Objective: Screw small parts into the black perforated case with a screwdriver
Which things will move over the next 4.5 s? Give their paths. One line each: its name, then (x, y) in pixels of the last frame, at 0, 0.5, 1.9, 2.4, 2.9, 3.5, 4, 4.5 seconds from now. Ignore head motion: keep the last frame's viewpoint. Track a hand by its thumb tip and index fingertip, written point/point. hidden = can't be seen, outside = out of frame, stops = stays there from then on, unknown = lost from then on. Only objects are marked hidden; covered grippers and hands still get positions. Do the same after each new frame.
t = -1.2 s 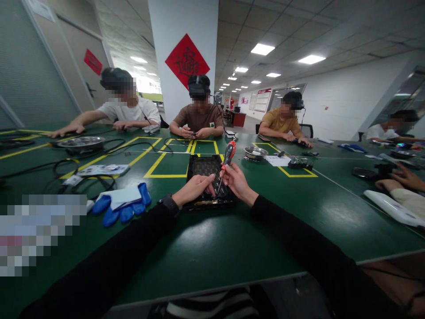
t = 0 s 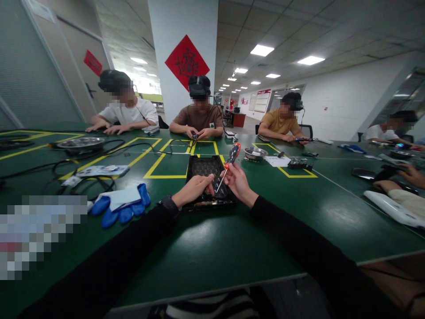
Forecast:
red and black screwdriver: (228, 165) (225, 165) (226, 165) (225, 165) (226, 165) (226, 165) (229, 163) (172, 165)
left hand: (214, 177)/(214, 195) (218, 190)/(216, 192) (218, 192)/(219, 191) (217, 191)/(218, 191) (218, 191)/(218, 191) (218, 192)/(218, 191) (212, 174)/(209, 183) (172, 177)/(174, 183)
right hand: (230, 165)/(226, 165) (229, 166)/(222, 165) (227, 167)/(226, 168) (227, 168)/(224, 167) (229, 168)/(223, 163) (228, 167)/(223, 165) (230, 165)/(227, 164) (233, 171)/(232, 174)

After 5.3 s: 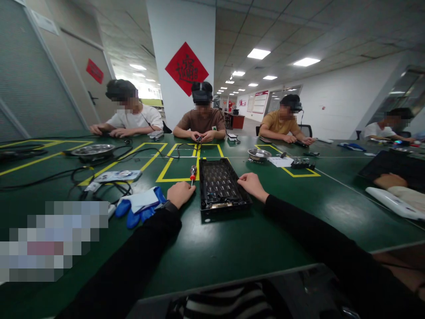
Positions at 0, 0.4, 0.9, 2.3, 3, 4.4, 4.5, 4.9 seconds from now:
black perforated case: (221, 185) (246, 196) (290, 191) (295, 186) stops
right hand: (240, 182)/(239, 184) (267, 192)/(266, 192) (312, 191)/(311, 192) (317, 210)/(311, 209) (315, 208)/(311, 209) (317, 210)/(309, 209) (317, 210)/(309, 209) (315, 207)/(309, 209)

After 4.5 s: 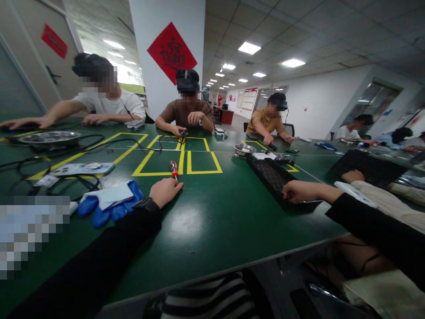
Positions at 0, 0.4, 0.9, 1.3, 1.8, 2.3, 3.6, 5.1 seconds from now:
small green circuit board: hidden hidden hidden hidden hidden (281, 179) (274, 172) (274, 172)
right hand: (294, 202)/(287, 201) (292, 199)/(287, 201) (294, 201)/(288, 202) (293, 201)/(287, 200) (293, 201)/(286, 200) (285, 183)/(283, 181) (299, 176)/(297, 178) (300, 198)/(299, 194)

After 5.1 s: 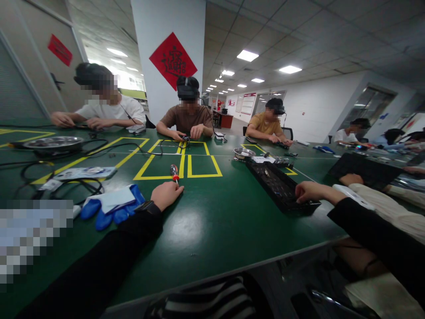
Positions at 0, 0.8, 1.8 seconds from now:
red and black screwdriver: (175, 176) (176, 176) (177, 164)
black perforated case: (278, 183) (278, 184) (208, 185)
left hand: (185, 187)/(177, 195) (185, 185)/(177, 194) (179, 175)/(179, 183)
right hand: (299, 200)/(298, 197) (295, 183)/(296, 185) (231, 180)/(231, 183)

